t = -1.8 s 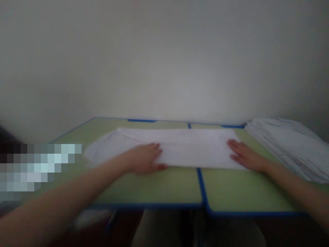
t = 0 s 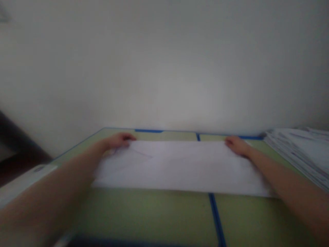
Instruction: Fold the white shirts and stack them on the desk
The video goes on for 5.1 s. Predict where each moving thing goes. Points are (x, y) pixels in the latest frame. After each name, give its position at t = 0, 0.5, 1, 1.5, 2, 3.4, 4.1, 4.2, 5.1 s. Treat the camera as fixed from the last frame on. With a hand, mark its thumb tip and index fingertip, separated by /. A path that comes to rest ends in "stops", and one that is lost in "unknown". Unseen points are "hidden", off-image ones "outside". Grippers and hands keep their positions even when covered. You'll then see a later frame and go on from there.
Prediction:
white shirt: (182, 166) (184, 166) (184, 165) (190, 168) (163, 154) (225, 158) (218, 165) (222, 163) (221, 157)
right hand: (226, 144)/(226, 145) (228, 143)/(228, 145) (217, 143)/(215, 140) (220, 156)/(221, 146) (279, 179)/(291, 184) (237, 135)/(234, 129) (224, 153)/(219, 146) (230, 148)/(225, 146) (215, 184)/(206, 165)

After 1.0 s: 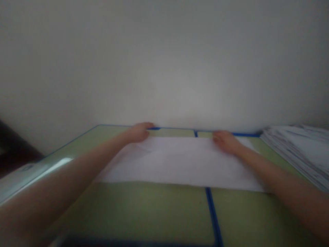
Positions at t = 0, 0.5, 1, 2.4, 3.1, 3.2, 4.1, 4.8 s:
white shirt: (181, 161) (187, 164) (161, 151) (222, 155) (215, 161) (219, 160) (218, 154) (243, 173)
left hand: (149, 134)/(153, 127) (193, 160)/(192, 144) unknown
right hand: (214, 140)/(212, 137) (217, 152)/(218, 143) (274, 174)/(285, 179) (234, 131)/(231, 125) (221, 149)/(216, 142) (227, 145)/(222, 142) (212, 180)/(203, 161) (282, 187)/(265, 179)

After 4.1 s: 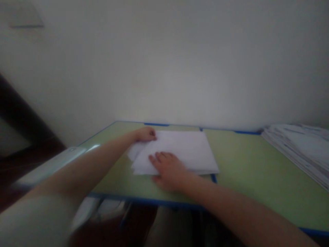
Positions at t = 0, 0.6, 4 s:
white shirt: (180, 150) (190, 172) (196, 174)
left hand: (156, 140)/(155, 138) (146, 223)/(162, 205) (180, 140)/(177, 143)
right hand: (155, 178)/(152, 157) (232, 190)/(216, 180) (209, 144)/(208, 142)

